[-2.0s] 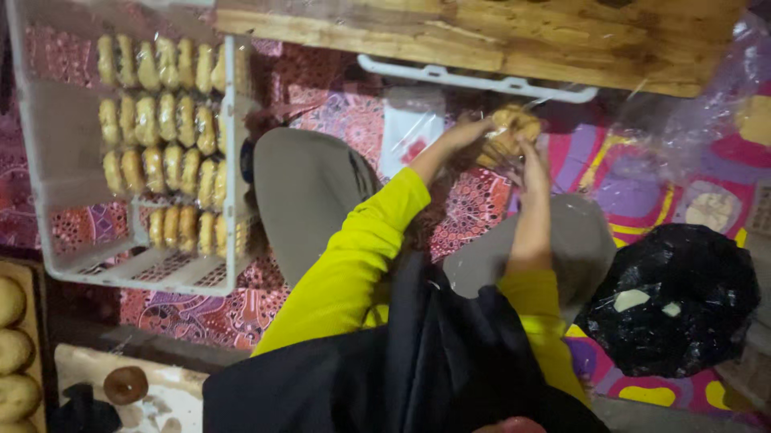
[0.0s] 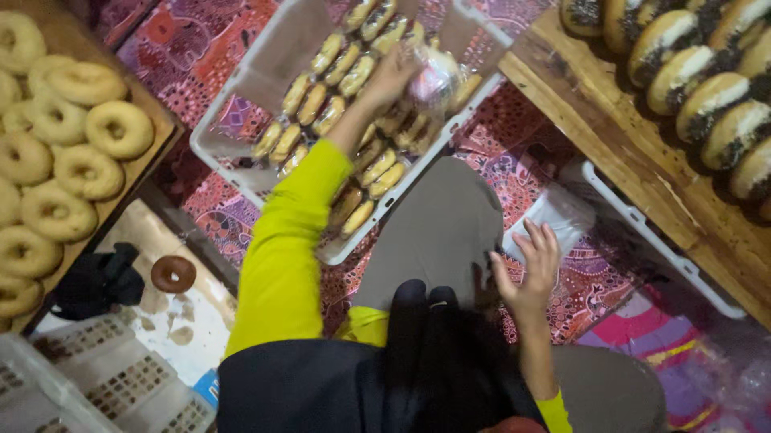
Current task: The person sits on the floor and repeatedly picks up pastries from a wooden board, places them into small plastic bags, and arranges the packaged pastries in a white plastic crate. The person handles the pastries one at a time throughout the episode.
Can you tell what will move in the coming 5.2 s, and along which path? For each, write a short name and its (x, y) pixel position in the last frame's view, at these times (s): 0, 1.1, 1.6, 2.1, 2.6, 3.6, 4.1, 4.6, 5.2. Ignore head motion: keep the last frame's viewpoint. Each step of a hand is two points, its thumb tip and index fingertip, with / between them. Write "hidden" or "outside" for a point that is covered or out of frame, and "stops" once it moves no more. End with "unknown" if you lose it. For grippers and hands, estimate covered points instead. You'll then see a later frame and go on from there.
wrapped donut with red label: (434, 79) (483, 51) stops
cream and sprinkle donut: hidden hidden hidden hidden hidden outside outside (738, 329) (659, 278)
clear bag with red logo: hidden (577, 241) (629, 289) (678, 352) (689, 352) (590, 200) (586, 215) (658, 238) (657, 252)
left hand: (428, 70)/(426, 47) (560, 213)/(577, 203) (616, 252)/(620, 233) (642, 310)/(644, 306) (666, 294)/(660, 296) (574, 165)/(589, 175) (565, 183)/(588, 191) (628, 196)/(647, 203) (632, 232)/(640, 235)
right hand: (490, 255)/(511, 237) (572, 269)/(580, 262) (627, 308)/(637, 296) (655, 344)/(725, 344) (710, 357)/(726, 350) outside outside (675, 322)/outside (618, 294)/outside

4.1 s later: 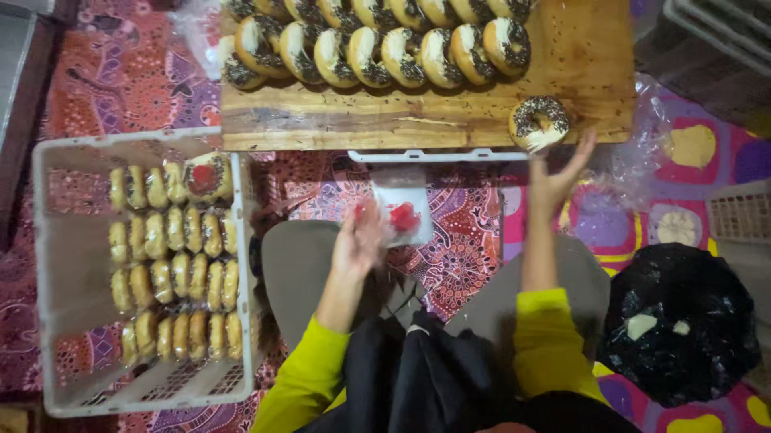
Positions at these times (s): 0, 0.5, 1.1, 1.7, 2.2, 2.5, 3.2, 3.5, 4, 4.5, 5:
cream and sprinkle donut: (540, 121) (455, 233) (402, 237) (423, 297) (429, 348) (383, 316) (408, 243) (471, 226) (476, 220) stops
cream and sprinkle donut: (507, 46) (507, 46) (507, 46) (507, 46) (507, 46) (507, 46) (507, 46) (507, 46) (507, 46) (516, 66) (538, 125)
clear bag with red logo: (367, 224) (405, 205) (384, 223) (420, 282) (429, 348) (383, 316) (408, 243) (471, 226) (476, 220) stops
clear bag with red logo: hidden hidden hidden hidden hidden hidden hidden hidden (406, 232) (369, 218) (379, 209)
left hand: (350, 211)/(368, 203) (375, 193)/(394, 186) (383, 218)/(397, 212) (404, 255)/(418, 246) (436, 334)/(454, 325) (350, 277)/(365, 272) (359, 284)/(349, 259) (387, 228)/(382, 199) (392, 220)/(359, 198) (339, 209)/(363, 204) (352, 198)/(378, 189)
right hand: (529, 148)/(600, 131) (445, 255)/(544, 209) (388, 271)/(459, 195) (440, 255)/(438, 238) (454, 342)/(430, 298) (394, 276)/(385, 269) (413, 252)/(417, 237) (432, 215)/(440, 204) (396, 233)/(400, 235) (509, 78)/(583, 57) (519, 149)/(600, 126)

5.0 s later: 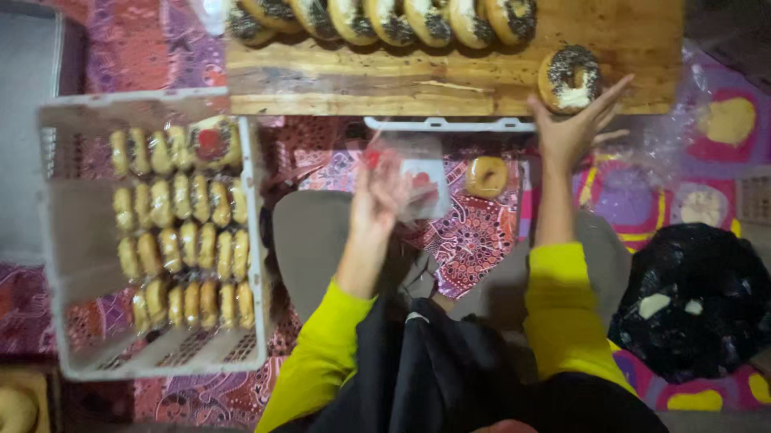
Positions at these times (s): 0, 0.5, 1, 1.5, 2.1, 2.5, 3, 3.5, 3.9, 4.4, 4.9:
cream and sprinkle donut: (569, 79) (470, 226) (474, 233) (485, 255) (480, 386) (393, 311) (331, 269) (468, 187) (488, 186) stops
cream and sprinkle donut: (511, 18) (511, 18) (511, 18) (511, 18) (511, 18) (511, 18) (511, 18) (511, 18) (511, 18) (511, 18) (526, 74)
clear bag with red logo: (385, 174) (412, 171) (456, 203) (478, 228) (479, 360) (401, 296) (337, 265) (471, 187) (489, 187) stops
clear bag with red logo: hidden hidden hidden hidden hidden hidden hidden hidden (416, 202) (362, 202) (340, 214)
left hand: (358, 164)/(385, 153) (389, 172)/(403, 156) (452, 183)/(463, 180) (458, 215)/(451, 189) (488, 334)/(502, 324) (370, 260)/(383, 254) (327, 285)/(321, 280) (403, 215)/(382, 171) (400, 212)/(386, 162) (343, 190)/(360, 183) (316, 198)/(341, 188)
right hand: (538, 108)/(633, 80) (466, 233)/(559, 169) (457, 239)/(556, 166) (500, 206)/(494, 197) (526, 291)/(507, 242) (419, 250)/(409, 248) (372, 259)/(375, 255) (470, 180)/(482, 170) (401, 187)/(407, 185) (469, 128)/(494, 102) (524, 123)/(606, 65)

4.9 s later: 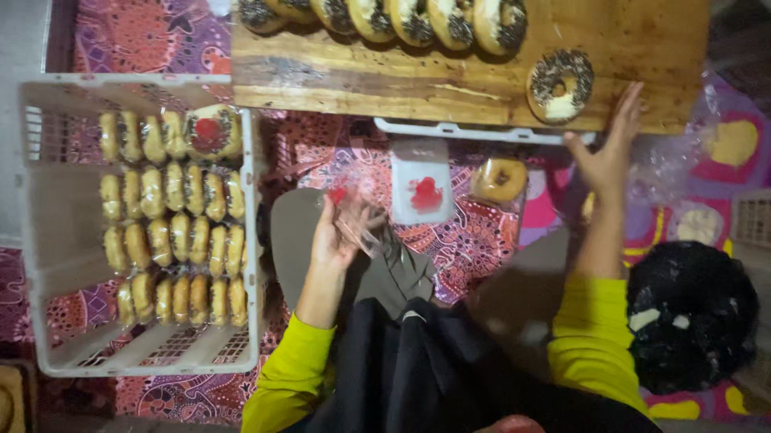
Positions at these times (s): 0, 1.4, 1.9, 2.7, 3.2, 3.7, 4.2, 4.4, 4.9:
cream and sprinkle donut: hidden hidden hidden hidden hidden hidden (538, 202) (492, 240) (222, 209)
cream and sprinkle donut: (499, 180) (499, 180) (499, 180) (499, 180) (499, 180) (499, 180) (519, 203) (470, 256) (203, 252)
cream and sprinkle donut: (560, 85) (460, 234) (480, 341) (434, 417) (272, 272) (361, 270) (509, 215) (441, 297) (55, 313)
clear bag with red logo: hidden hidden hidden hidden hidden hidden (538, 202) (492, 240) (222, 209)
clear bag with red logo: (499, 180) (499, 180) (499, 180) (499, 180) (499, 180) (499, 180) (519, 203) (471, 256) (207, 251)
clear bag with red logo: (351, 212) (455, 324) outside outside (183, 347) (344, 287) (513, 219) (436, 306) outside
left hand: (328, 194)/(353, 185) (448, 182)/(461, 178) (450, 235)/(467, 228) (453, 345)/(471, 273) (306, 268)/(304, 261) (359, 259)/(359, 250) (503, 227)/(484, 186) (452, 284)/(421, 205) (191, 263)/(225, 233)
right hand: (548, 134)/(641, 81) (466, 236)/(543, 171) (498, 267)/(489, 241) (471, 342)/(452, 300) (371, 236)/(369, 231) (410, 245)/(412, 229) (538, 206)/(545, 193) (483, 267)/(485, 234) (247, 218)/(247, 207)

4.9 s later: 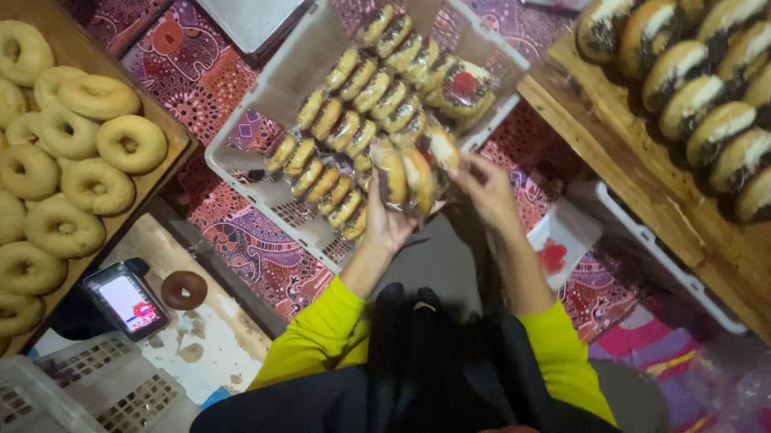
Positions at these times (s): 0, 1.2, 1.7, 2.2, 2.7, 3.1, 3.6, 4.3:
cream and sprinkle donut: (417, 179) (441, 72) stops
cream and sprinkle donut: (390, 176) (401, 37) (407, 46) stops
cream and sprinkle donut: outside outside outside outside outside outside (742, 345) (701, 342)
clear bag with red logo: (417, 179) (441, 72) stops
clear bag with red logo: (390, 176) (401, 37) (407, 46) stops
clear bag with red logo: hidden hidden (560, 266) (567, 261) (573, 201) (528, 204) (641, 242) (702, 333)
left hand: (381, 174)/(413, 168) (383, 28)/(361, 19) (552, 254)/(559, 226) (556, 235)/(564, 193) (546, 159)/(562, 160) (517, 176)/(535, 183) (621, 208)/(652, 222) (671, 314)/(679, 314)
right hand: (456, 174)/(454, 163) (608, 358)/(609, 344) (609, 287)/(619, 278) (560, 242)/(562, 235) (759, 199)/outside (758, 286)/outside (710, 353)/outside (666, 368)/outside

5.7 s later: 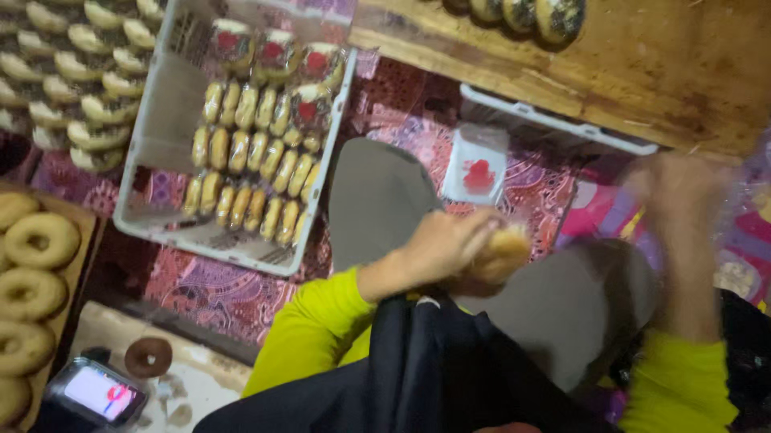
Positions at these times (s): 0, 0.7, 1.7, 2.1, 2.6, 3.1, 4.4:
cream and sprinkle donut: (499, 250) (388, 187) (522, 155) (522, 155) (522, 155) (522, 155) hidden
cream and sprinkle donut: (559, 18) (559, 18) (559, 18) (559, 18) (546, 39) (574, 91) (553, 183)
clear bag with red logo: (499, 250) (389, 187) (522, 155) (522, 155) (522, 155) (522, 155) hidden
clear bag with red logo: (477, 171) (477, 171) (477, 171) (460, 161) (410, 101) (396, 105) (600, 187)
left hand: (503, 237)/(510, 227) (369, 194)/(371, 188) (451, 210)/(447, 157) (453, 192)/(442, 142) (392, 133)/(414, 134) (367, 137)/(386, 130) (534, 173)/(547, 172)
right hand: (554, 213)/(559, 186) (419, 179)/(414, 179) (462, 179)/(462, 168) (462, 174)/(463, 173) (525, 66)/(608, 17) (587, 126)/(674, 114) (540, 210)/(665, 171)

